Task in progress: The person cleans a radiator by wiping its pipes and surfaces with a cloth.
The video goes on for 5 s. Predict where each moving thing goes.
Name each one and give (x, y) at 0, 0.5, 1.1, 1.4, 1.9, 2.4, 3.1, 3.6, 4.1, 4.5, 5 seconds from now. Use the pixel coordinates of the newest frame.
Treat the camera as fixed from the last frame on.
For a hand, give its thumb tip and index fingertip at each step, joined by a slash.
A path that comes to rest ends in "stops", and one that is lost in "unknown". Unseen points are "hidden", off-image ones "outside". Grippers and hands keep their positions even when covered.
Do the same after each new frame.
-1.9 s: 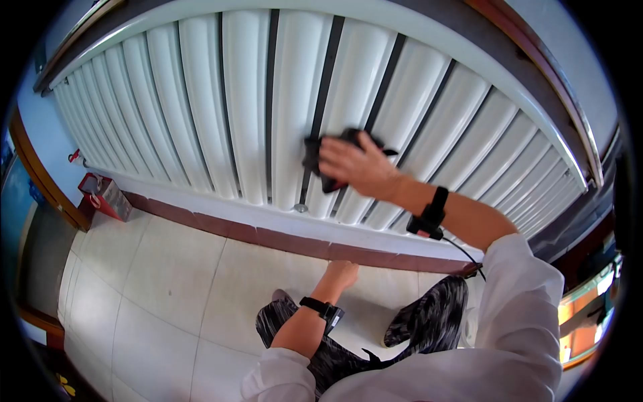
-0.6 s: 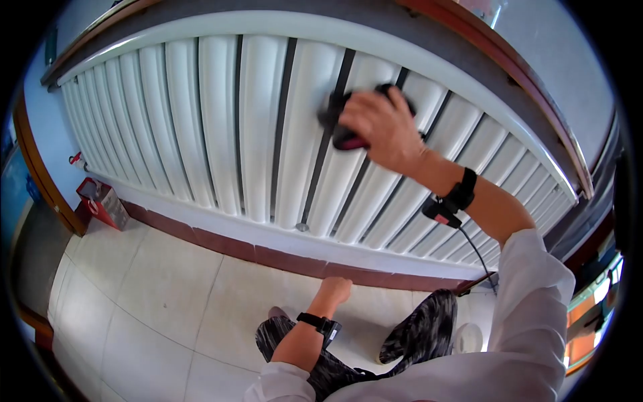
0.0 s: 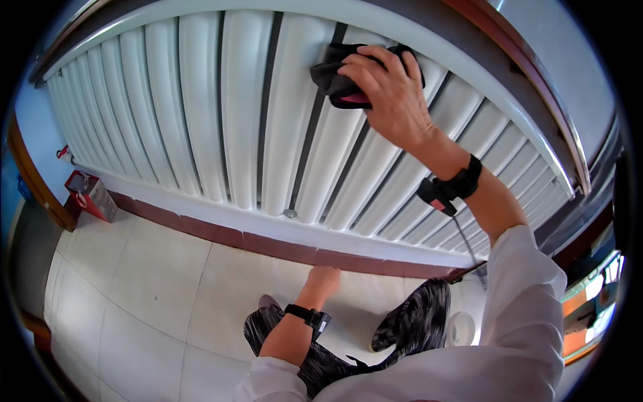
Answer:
dark gray and pink cloth: (357, 75) (379, 74) (320, 219) (346, 202) (371, 156) (371, 202) (414, 110) (430, 111) (429, 112) (422, 114) (422, 105)
left hand: (339, 280)/(339, 266) (342, 279)/(341, 272) (345, 287)/(340, 284) stops
right hand: (371, 92)/(349, 70) (387, 100)/(370, 71) (331, 230)/(308, 223) (357, 213)/(342, 206) (384, 168)/(366, 158) (380, 214)/(369, 208) (423, 136)/(413, 114) (443, 128)/(433, 112) (441, 131)/(433, 115) (432, 131)/(423, 115) (435, 126)/(425, 107)

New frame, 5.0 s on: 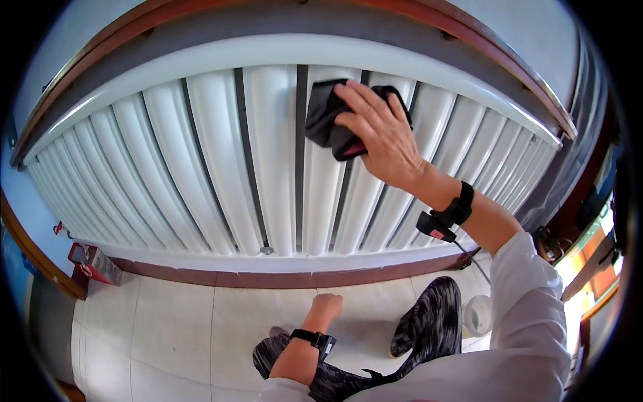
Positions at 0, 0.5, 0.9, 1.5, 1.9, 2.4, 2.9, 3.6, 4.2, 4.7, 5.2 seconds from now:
dark gray and pink cloth: (347, 119) (326, 142) (325, 161) (318, 154) (309, 181) (320, 254) (367, 288) (355, 301) (359, 56) (320, 233) (315, 127)
left hand: (338, 308)/(337, 305) (337, 305)/(336, 303) (338, 305)/(336, 302) (338, 304)/(337, 302) (339, 303)/(338, 302) (336, 305)/(328, 304) (344, 282)/(337, 284) (369, 284)/(354, 286) (295, 245)/(308, 239) stops
right hand: (369, 134)/(348, 121) (347, 156)/(325, 144) (342, 171)/(321, 163) (341, 160)/(315, 158) (323, 189)/(292, 177) (324, 263)/(308, 256) (374, 279)/(373, 271) (358, 296)/(361, 280) (362, 86)/(348, 50) (333, 247)/(316, 244) (312, 150)/(299, 119)

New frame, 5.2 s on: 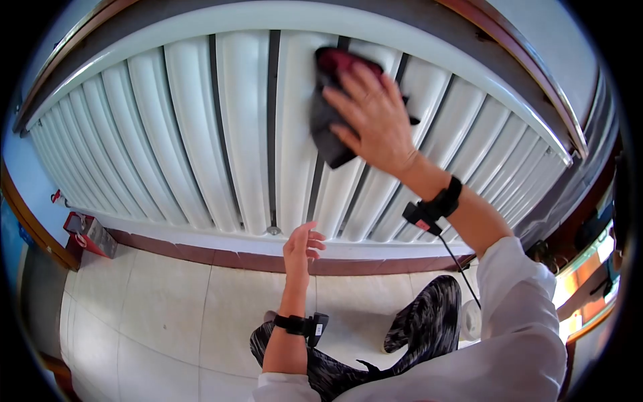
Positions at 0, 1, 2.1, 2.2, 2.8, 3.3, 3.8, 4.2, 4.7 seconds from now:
dark gray and pink cloth: (347, 104) (367, 177) (385, 285) (375, 284) (290, 242) (390, 254) (425, 150) (397, 179) (384, 259)
left hand: (303, 226)/(316, 224) (272, 228)/(294, 227) (370, 278)/(361, 270) (383, 277)/(370, 265) (300, 232)/(275, 230) (402, 254)/(375, 243) (425, 169)/(425, 122) (382, 198)/(410, 172) (381, 252)/(386, 241)
right hand: (340, 127)/(332, 92) (373, 191)/(356, 177) (390, 276)/(383, 276) (396, 271)/(375, 276) (432, 263)/(415, 272) (431, 260)/(417, 264) (428, 265)/(415, 267) (427, 265)/(415, 270) (425, 270)/(414, 275)

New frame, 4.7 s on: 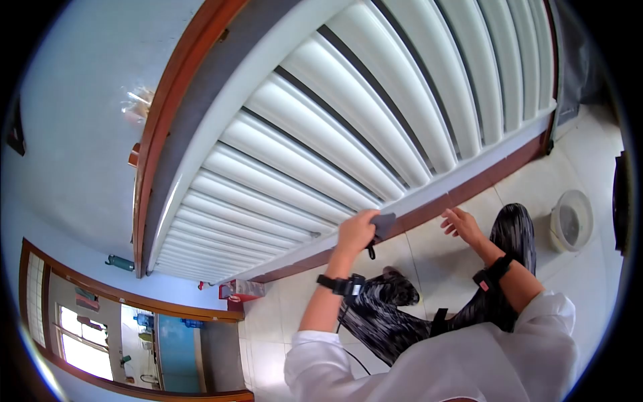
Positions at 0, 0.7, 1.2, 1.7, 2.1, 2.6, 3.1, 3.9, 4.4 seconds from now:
dark gray and pink cloth: (380, 227) (342, 135) (401, 194) (425, 261) (435, 176) (390, 124) (449, 208) (422, 203) (383, 216)
left hand: (371, 224)/(376, 210) (348, 154)/(350, 127) (402, 215)/(412, 195) (413, 252)/(427, 251) (376, 269)/(367, 253) (320, 283)/(304, 275) (326, 283)/(311, 274) (327, 282)/(313, 273) (328, 282)/(317, 271)
right hand: (449, 209)/(444, 217) (444, 207)/(439, 213) (444, 214)/(443, 219) (426, 244)/(432, 231) (432, 171)/(439, 145) (390, 146)/(372, 138) (458, 206)/(452, 188) (421, 208)/(426, 187) (385, 210)/(383, 208)

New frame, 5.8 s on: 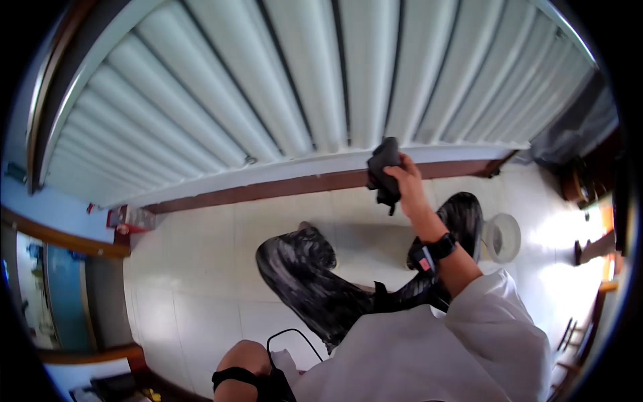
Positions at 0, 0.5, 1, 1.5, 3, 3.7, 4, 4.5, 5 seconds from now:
dark gray and pink cloth: hidden hidden (414, 62) (318, 65) (244, 38) (230, 21) (223, 18) (300, 137) (344, 215)

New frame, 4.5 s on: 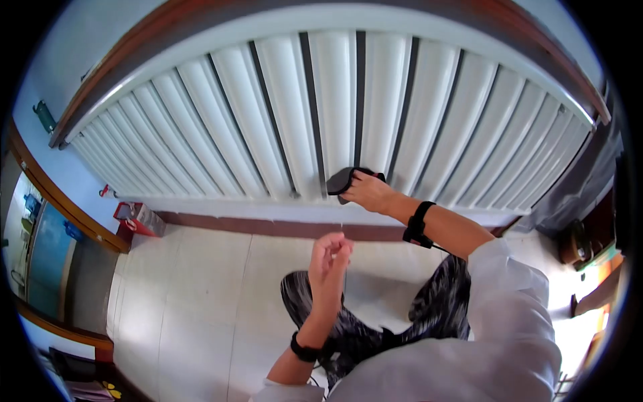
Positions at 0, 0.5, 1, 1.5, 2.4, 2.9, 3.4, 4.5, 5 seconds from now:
dark gray and pink cloth: (350, 182) (375, 254) (301, 107) (325, 195) (315, 204) (362, 231) (396, 224) (295, 120) (293, 103)
left hand: (345, 252)/(341, 238) (364, 257)/(363, 252) (315, 127)/(311, 102) (326, 209)/(327, 189) (327, 213)/(314, 199) (358, 222)/(353, 214) (396, 218)/(388, 214) (297, 139)/(308, 113) (298, 121)/(308, 93)
right hand: (356, 196)/(343, 193) (376, 244)/(371, 244) (406, 213)/(399, 210) (394, 221)/(390, 220) (381, 228)/(378, 229) (377, 242)/(378, 241) (385, 259)/(386, 257) (380, 268)/(378, 264) (377, 268)/(377, 265)

